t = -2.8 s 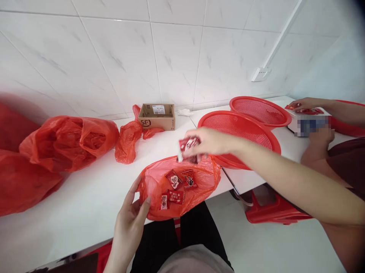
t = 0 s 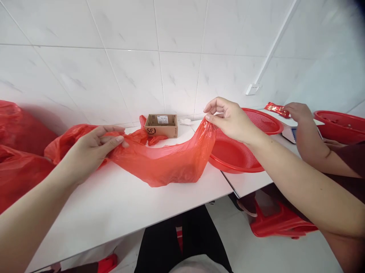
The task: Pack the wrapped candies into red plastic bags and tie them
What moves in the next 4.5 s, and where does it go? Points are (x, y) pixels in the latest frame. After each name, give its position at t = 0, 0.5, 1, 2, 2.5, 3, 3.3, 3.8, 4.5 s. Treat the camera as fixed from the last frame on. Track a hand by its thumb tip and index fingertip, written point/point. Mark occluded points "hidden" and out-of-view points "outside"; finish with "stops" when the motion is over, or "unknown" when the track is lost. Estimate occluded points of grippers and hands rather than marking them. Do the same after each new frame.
red plastic bag: (168, 163) (161, 180) (160, 167) (158, 171) (166, 184) (166, 164) (173, 185) (163, 185) (166, 196)
left hand: (123, 137)/(123, 131) (131, 167)/(130, 172) (114, 125)/(121, 129) (163, 163)/(169, 166) (155, 152)/(167, 141) (140, 149)/(158, 153) (177, 156)/(181, 155) (167, 152)/(169, 162) (160, 161)/(158, 155)
right hand: (206, 118)/(205, 114) (160, 139)/(154, 141) (195, 118)/(195, 116) (168, 146)/(160, 143) (172, 142)/(169, 151) (183, 127)/(182, 134) (165, 142)/(162, 147) (179, 143)/(180, 140) (166, 168)/(170, 160)

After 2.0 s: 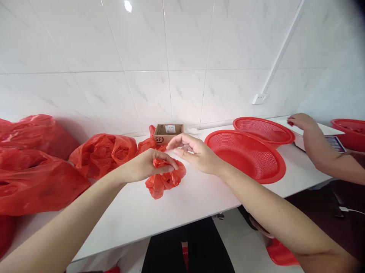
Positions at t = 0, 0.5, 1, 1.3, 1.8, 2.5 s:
red plastic bag: (165, 177) (172, 191) (172, 172) (178, 192) (170, 191) (172, 202)
left hand: (169, 171)/(175, 173) (163, 160)/(174, 150) (150, 157)/(165, 161) (182, 164)/(186, 164) (173, 161)/(176, 170) (167, 168)/(165, 163)
right hand: (174, 154)/(168, 151) (178, 151)/(175, 160) (189, 137)/(188, 144) (172, 151)/(169, 156) (185, 152)/(185, 150) (172, 175)/(176, 168)

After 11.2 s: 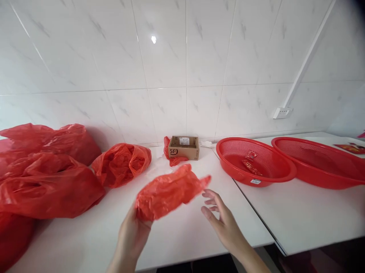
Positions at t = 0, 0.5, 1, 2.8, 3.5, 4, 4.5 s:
red plastic bag: (168, 193) (193, 197) (190, 204) (198, 208) (198, 215) (183, 216) (198, 239)
red candy with gold emblem: hidden hidden hidden hidden hidden (242, 177) (235, 182)
left hand: (140, 199)/(147, 191) (143, 210)/(143, 215) (183, 213)/(181, 208) (195, 237)/(184, 246) (175, 211)/(180, 201) (163, 212)/(165, 198) (166, 222)/(172, 203)
right hand: (206, 205)/(202, 194) (234, 183)/(223, 183) (184, 237)/(181, 215) (220, 213)/(205, 199) (230, 206)/(213, 191) (243, 175)/(236, 169) (236, 187)/(226, 176)

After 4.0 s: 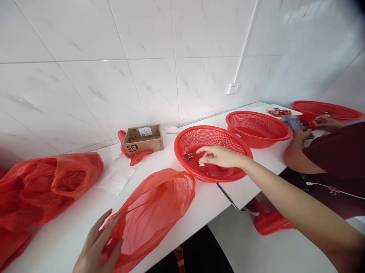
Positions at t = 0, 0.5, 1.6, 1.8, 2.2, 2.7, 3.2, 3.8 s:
red plastic bag: (154, 215) (172, 231) (169, 216) (167, 213) (166, 216) (163, 216) stops
small dark red wrapped candy: (189, 156) (191, 158) (162, 194) stops
red candy with gold emblem: (201, 163) (199, 165) (169, 207) stops
red and gold candy packets: (210, 146) (210, 146) (210, 146) (210, 146) (215, 167) (219, 167) (222, 169) (181, 163)
left hand: (118, 234)/(121, 213) (123, 245)/(129, 218) (142, 232)/(136, 204) (141, 229)/(134, 203) (142, 231)/(131, 206) (135, 234)/(122, 210) (121, 241)/(103, 222) (119, 237)/(111, 221)
right hand: (201, 162)/(196, 155) (199, 170)/(191, 161) (169, 194)/(165, 196) (189, 160)/(186, 159) (216, 176)/(213, 173) (214, 172)/(209, 161) (213, 169)/(217, 165) (179, 161)/(178, 152)

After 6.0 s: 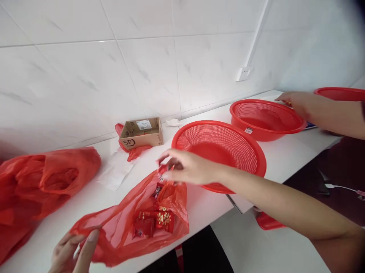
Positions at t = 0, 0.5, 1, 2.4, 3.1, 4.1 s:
red plastic bag: hidden (130, 230) (90, 240) (120, 217) (140, 192) (121, 240)
red candy with black and white label: (163, 171) (129, 237) hidden hidden hidden hidden
right hand: (164, 174)/(159, 163) (185, 189)/(178, 194) (168, 135)/(158, 132) (111, 179)/(101, 178) (159, 148)/(164, 154) (127, 189)/(126, 182)

